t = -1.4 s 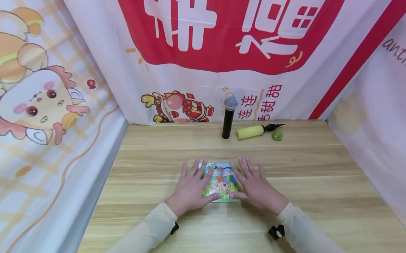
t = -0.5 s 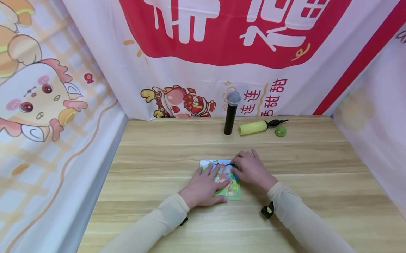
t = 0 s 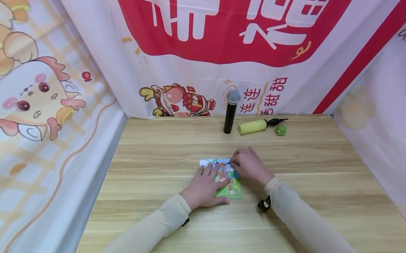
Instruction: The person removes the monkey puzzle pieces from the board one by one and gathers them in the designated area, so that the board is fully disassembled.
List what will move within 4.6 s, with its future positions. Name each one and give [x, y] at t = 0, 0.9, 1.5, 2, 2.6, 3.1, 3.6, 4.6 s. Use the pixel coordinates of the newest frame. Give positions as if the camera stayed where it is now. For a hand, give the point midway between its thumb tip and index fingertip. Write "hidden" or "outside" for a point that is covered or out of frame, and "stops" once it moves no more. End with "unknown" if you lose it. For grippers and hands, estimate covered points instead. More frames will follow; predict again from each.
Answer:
blue corner puzzle piece with branch: [231, 166] [231, 166] [254, 156] [275, 159] stops
right hand: [228, 163] [227, 162] [253, 151] [274, 153] [232, 160] [218, 165] [221, 162] [220, 162]

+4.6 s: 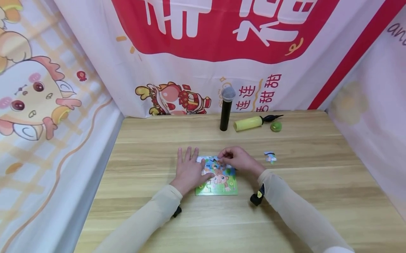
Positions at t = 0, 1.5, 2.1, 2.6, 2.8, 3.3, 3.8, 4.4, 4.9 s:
blue edge puzzle piece with monkey tail: [218, 162] [246, 161] stops
right hand: [217, 159] [248, 154] [234, 154] [211, 158] [205, 160] [201, 163] stops

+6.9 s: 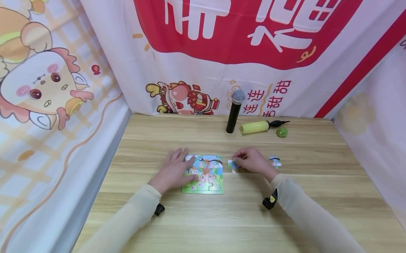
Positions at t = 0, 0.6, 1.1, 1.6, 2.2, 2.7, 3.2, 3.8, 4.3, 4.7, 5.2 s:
green-blue puzzle piece with monkey ear: [215, 172] [215, 172] [215, 172] [215, 172] [217, 173] [216, 171] [220, 167] [273, 178] [279, 180] stops
left hand: [194, 167] [200, 173] [204, 172] [204, 173] unknown
right hand: [230, 159] [213, 173] [213, 173] [213, 171] [214, 169] [215, 168] [221, 162] [272, 172] [278, 174] [278, 174] [266, 169]

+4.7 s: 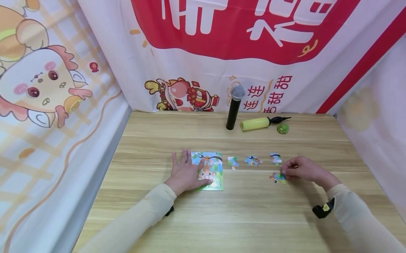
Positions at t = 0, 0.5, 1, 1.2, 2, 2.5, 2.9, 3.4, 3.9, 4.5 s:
center puzzle piece with monkey face: [206, 170] [206, 170] [206, 170] [206, 170] [206, 170] [205, 171] [205, 171] [214, 171] [256, 179] [256, 179]
left hand: [205, 170] [205, 170] [194, 169] [193, 171] unknown
right hand: [279, 171] [266, 166] [231, 161] [216, 160] [200, 164] [200, 163] [199, 163] [214, 160] [254, 170] [254, 170]

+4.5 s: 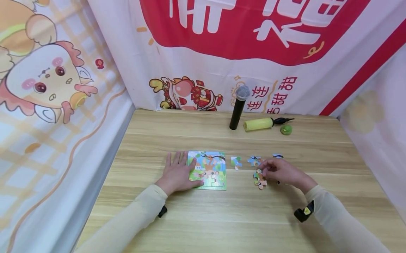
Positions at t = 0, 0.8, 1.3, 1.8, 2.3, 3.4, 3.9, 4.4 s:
edge puzzle piece with little house: [197, 169] [197, 169] [197, 169] [197, 169] [194, 169] [225, 176] [237, 179] [238, 179]
right hand: [258, 171] [257, 169] [220, 165] [195, 166] [195, 166] [226, 172] [238, 174] [239, 173]

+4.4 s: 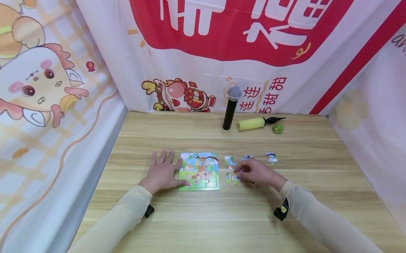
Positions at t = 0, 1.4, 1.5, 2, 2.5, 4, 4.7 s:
green corner puzzle piece: [211, 182] [210, 182] [210, 181] [216, 181] [274, 189] [280, 193] [280, 193]
right hand: [233, 172] [206, 175] [206, 175] [214, 173] [269, 181] [264, 175] [197, 176]

